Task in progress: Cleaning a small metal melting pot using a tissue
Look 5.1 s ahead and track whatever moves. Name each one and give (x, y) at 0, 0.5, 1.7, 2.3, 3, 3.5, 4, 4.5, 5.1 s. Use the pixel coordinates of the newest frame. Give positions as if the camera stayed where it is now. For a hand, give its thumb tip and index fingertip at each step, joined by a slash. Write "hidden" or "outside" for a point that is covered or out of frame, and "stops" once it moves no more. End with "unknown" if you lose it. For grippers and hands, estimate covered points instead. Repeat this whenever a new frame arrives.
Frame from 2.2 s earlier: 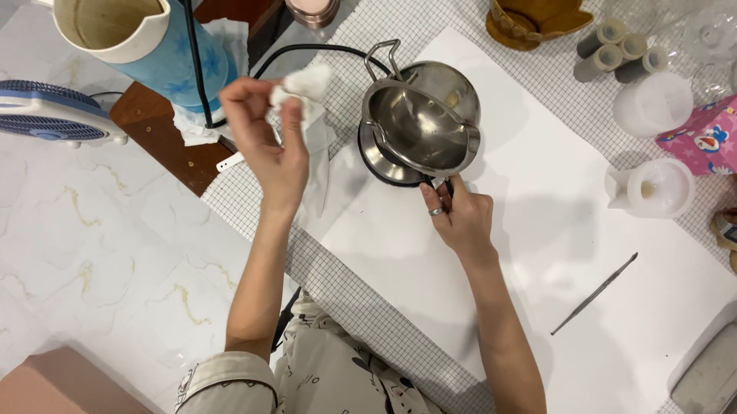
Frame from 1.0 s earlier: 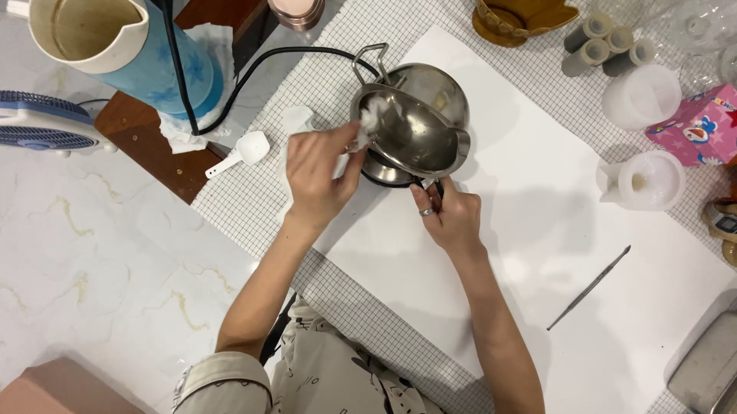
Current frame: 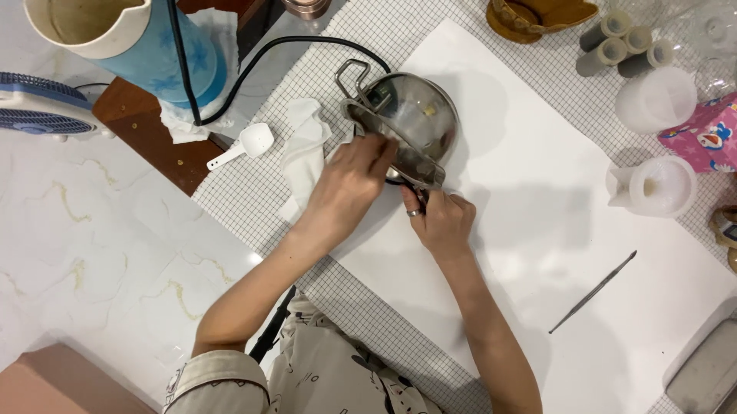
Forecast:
small steel melting pot: (405, 127) (409, 125) (422, 130) (435, 127) (445, 123) (427, 127) (409, 129) (414, 127) (400, 124)
small crumpled white tissue: (391, 140) (396, 137) (403, 137) (437, 154) (342, 174) (372, 156) (374, 126) (423, 154) (401, 129)
left hand: (378, 158)/(391, 150) (384, 153)/(395, 155) (384, 157)/(389, 153) (416, 171)/(422, 169) (335, 197)/(330, 186) (361, 172)/(368, 174) (377, 152)/(378, 155) (409, 165)/(413, 170) (386, 171)/(405, 146)
right hand: (399, 187)/(425, 198) (400, 191)/(424, 198) (422, 190)/(414, 205) (436, 191)/(429, 207) (440, 182)/(420, 200) (427, 184)/(418, 202) (414, 192)/(418, 204) stops

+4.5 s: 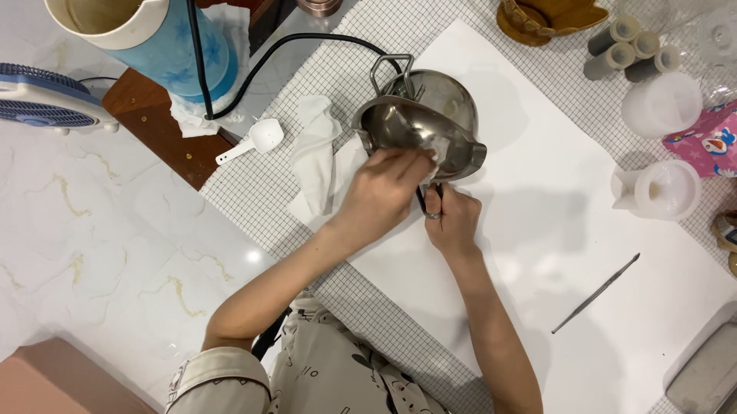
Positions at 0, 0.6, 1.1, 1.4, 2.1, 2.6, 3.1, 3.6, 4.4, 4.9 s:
small steel melting pot: (425, 127) (411, 124) (416, 122) (407, 124) (427, 127) (434, 127) (435, 127) (444, 124) (441, 129) (445, 134)
small crumpled white tissue: (433, 154) (411, 128) (444, 148) (380, 128) (415, 153) (415, 153) (412, 146) (431, 143) (408, 160) (436, 148)
left hand: (422, 164)/(425, 169) (398, 169)/(418, 145) (416, 191)/(445, 157) (396, 180)/(398, 148) (400, 235)/(388, 223) (404, 202)/(402, 207) (411, 207)/(402, 208) (417, 198)/(408, 207) (416, 194)/(391, 216) (413, 197)/(390, 217)
right hand: (429, 189)/(435, 206) (424, 188)/(430, 200) (427, 186)/(433, 198) (430, 179)/(435, 192) (417, 191)/(418, 211) (414, 192)/(435, 221) (426, 193)/(406, 164) (437, 191)/(417, 150) (425, 215)/(409, 160) (449, 196)/(430, 155)

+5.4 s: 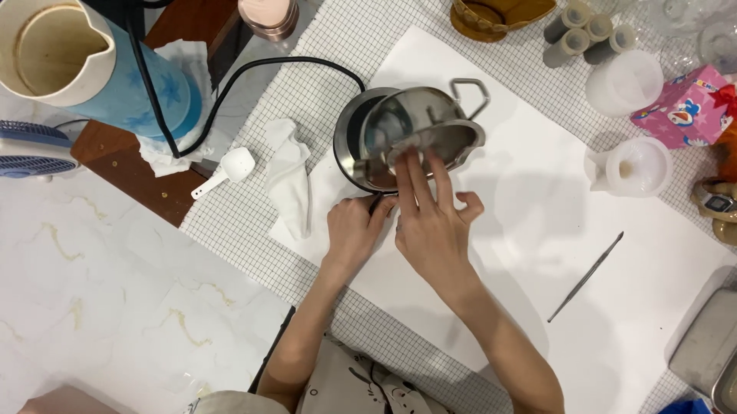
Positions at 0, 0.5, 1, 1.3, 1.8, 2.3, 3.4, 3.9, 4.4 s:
small crumpled white tissue: (405, 151) (389, 146) (392, 151) (376, 159) (383, 163) (382, 181) (422, 151) (380, 186) (380, 187)
left hand: (397, 191)/(376, 223) (399, 204)/(373, 224) (385, 206)/(369, 226) (383, 207)/(370, 228) (392, 200)/(370, 226) (397, 200)/(370, 227) (400, 194)/(368, 225) (392, 198)/(369, 230) (400, 203)/(369, 227)
right hand: (417, 214)/(398, 160) (408, 200)/(383, 153) (403, 199)/(383, 159) (385, 222)/(365, 175) (394, 217)/(377, 178) (402, 221)/(380, 175) (431, 170)/(420, 170) (372, 190)/(377, 187) (379, 186)/(381, 186)

